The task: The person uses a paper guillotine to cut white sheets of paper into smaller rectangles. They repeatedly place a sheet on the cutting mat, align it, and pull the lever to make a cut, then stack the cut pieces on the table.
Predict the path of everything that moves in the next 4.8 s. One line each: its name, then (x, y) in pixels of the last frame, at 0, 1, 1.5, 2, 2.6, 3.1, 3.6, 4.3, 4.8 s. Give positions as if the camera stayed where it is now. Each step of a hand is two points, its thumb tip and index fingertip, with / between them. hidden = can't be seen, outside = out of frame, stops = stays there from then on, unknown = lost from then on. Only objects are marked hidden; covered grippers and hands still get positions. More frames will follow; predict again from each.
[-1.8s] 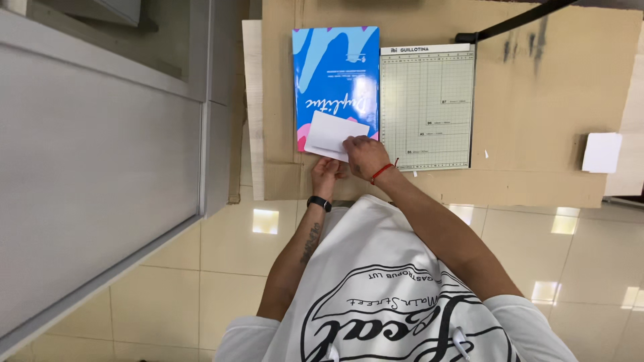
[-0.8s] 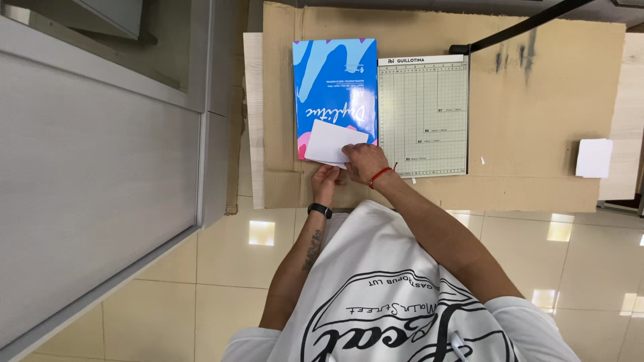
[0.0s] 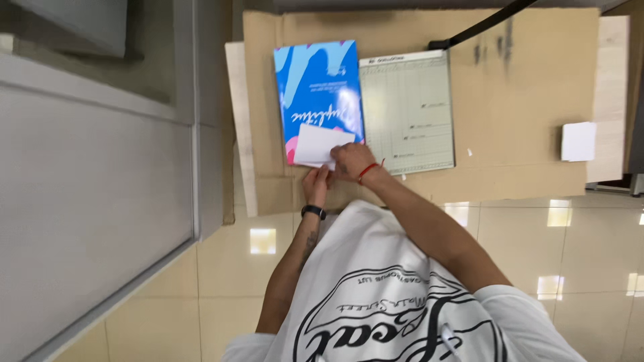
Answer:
white paper sheets: (324, 145) (433, 157) (439, 156) (440, 139) (430, 135) (429, 138) (441, 108) (444, 90) (443, 89)
left hand: (328, 163)/(329, 167) (409, 150)/(411, 149) (417, 162)/(418, 165) (415, 146)/(419, 143) (406, 139)/(411, 130) (405, 138)/(408, 146) (420, 116)/(418, 103) (444, 101)/(441, 89) (443, 99)/(439, 89)
right hand: (337, 172)/(333, 158) (456, 151)/(455, 145) (468, 151)/(465, 149) (465, 135)/(465, 129) (455, 133)/(453, 126) (452, 139)/(452, 137) (464, 114)/(463, 115) (463, 97)/(461, 99) (462, 95)/(460, 98)

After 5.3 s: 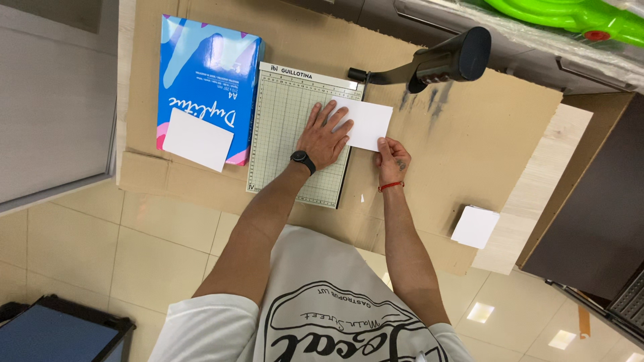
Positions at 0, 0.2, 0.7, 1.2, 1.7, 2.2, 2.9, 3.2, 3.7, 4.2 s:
white paper sheets: (360, 123) (362, 125) (365, 121) (360, 121) (350, 114) (352, 111) (349, 104) (350, 118) (363, 116) (396, 206)
black guillotine lever: (421, 71) (421, 71) (421, 71) (365, 162) (352, 167) (352, 182) (415, 28) stops
small white cut paper piece: hidden hidden hidden hidden (375, 128) (375, 128) (373, 121) (367, 121) (370, 119) (398, 208)
left hand: (351, 136)/(352, 122) (352, 137)/(354, 123) (357, 133)/(359, 119) (355, 135)/(358, 120) (351, 136)/(355, 122) (353, 133)/(356, 117) (352, 128)/(357, 115) (355, 136)/(363, 114) (355, 127)/(369, 99) (378, 210)/(402, 191)
right hand: (381, 136)/(380, 138) (384, 141)/(380, 146) (400, 143)/(395, 146) (365, 190)/(387, 178) (328, 236)/(336, 239) (340, 238)/(335, 251) (372, 128)/(369, 128) (369, 135)/(370, 135) (374, 178)/(374, 182) (388, 249)/(385, 249)

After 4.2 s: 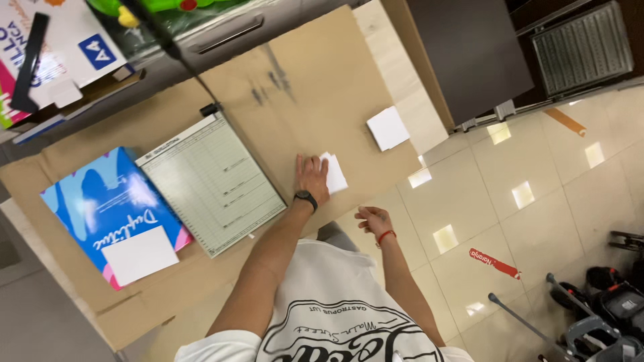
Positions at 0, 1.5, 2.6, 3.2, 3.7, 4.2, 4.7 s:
white paper sheets: (331, 173) (363, 172) (393, 130) hidden hidden hidden hidden
stack of small white paper rectangles: (387, 129) (387, 129) (387, 129) (387, 129) (387, 129) (393, 129) (401, 122)
small white cut paper piece: (334, 173) (363, 172) (392, 130) hidden hidden hidden hidden
left hand: (323, 187)/(325, 160) (352, 175)/(356, 166) (360, 172)/(355, 162) (371, 160)/(361, 146) (380, 151)/(363, 140) (382, 136)/(362, 131) (394, 132)/(374, 126)
right hand: (359, 206)/(360, 209) (372, 170)/(366, 167) (403, 140)/(404, 145) (409, 157)/(407, 160) (410, 143)/(411, 142) (399, 125)/(400, 124) (400, 125)/(402, 123)

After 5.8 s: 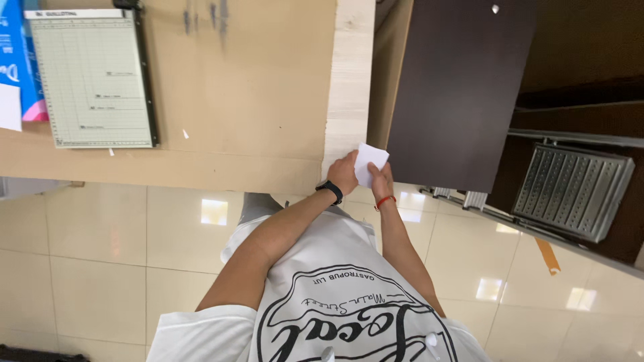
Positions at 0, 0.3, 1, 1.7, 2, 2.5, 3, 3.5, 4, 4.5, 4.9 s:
stack of small white paper rectangles: (370, 164) (346, 155) (284, 127) (281, 151) (282, 152) (281, 148) (295, 132) (288, 138) (290, 153) (286, 152) (283, 151)
left hand: (356, 171)/(358, 149) (315, 156)/(315, 144) (250, 163)/(255, 157) (271, 156)/(274, 141) (269, 161)/(273, 138) (276, 154)/(276, 136) (267, 161)/(255, 130) (278, 152)/(274, 141) (272, 155)/(277, 143) (265, 155)/(272, 141) (267, 156)/(271, 139)
right hand: (366, 160)/(379, 158) (346, 152)/(358, 147) (295, 136)/(292, 128) (294, 157)/(287, 136) (289, 159)/(283, 137) (282, 152)/(281, 134) (292, 137)/(294, 138) (284, 147)/(291, 140) (302, 156)/(294, 145) (305, 157)/(294, 141) (293, 156)/(287, 141)

